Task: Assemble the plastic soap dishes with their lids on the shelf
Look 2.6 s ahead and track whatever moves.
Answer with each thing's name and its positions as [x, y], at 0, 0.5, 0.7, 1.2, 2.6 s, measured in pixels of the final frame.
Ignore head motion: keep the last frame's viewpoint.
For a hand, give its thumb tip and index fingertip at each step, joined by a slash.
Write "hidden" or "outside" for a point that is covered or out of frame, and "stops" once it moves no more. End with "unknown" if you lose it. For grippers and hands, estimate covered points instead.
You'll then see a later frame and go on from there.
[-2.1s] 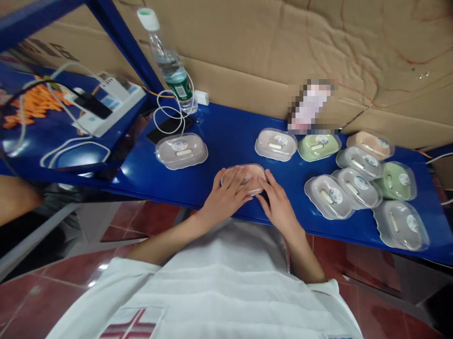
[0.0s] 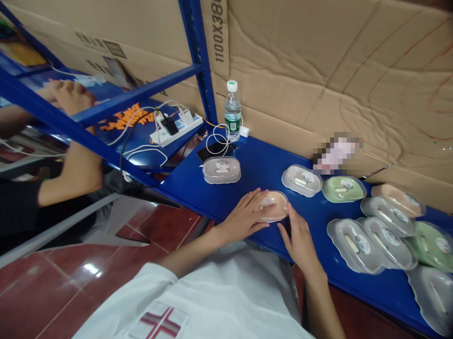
peach soap dish with clear lid: [268, 206] [268, 205] [267, 194] [266, 159] [266, 159]
mauve-gray soap dish with clear lid: [222, 169] [222, 169] [222, 169] [223, 168] [248, 152]
left hand: [267, 224]/[277, 206] [266, 223]/[278, 209] [261, 205]/[273, 195] [234, 182]/[239, 169] [277, 202]/[290, 195]
right hand: [280, 225]/[287, 204] [280, 225]/[286, 204] [280, 224]/[288, 203] [280, 224]/[276, 212] [338, 218]/[340, 202]

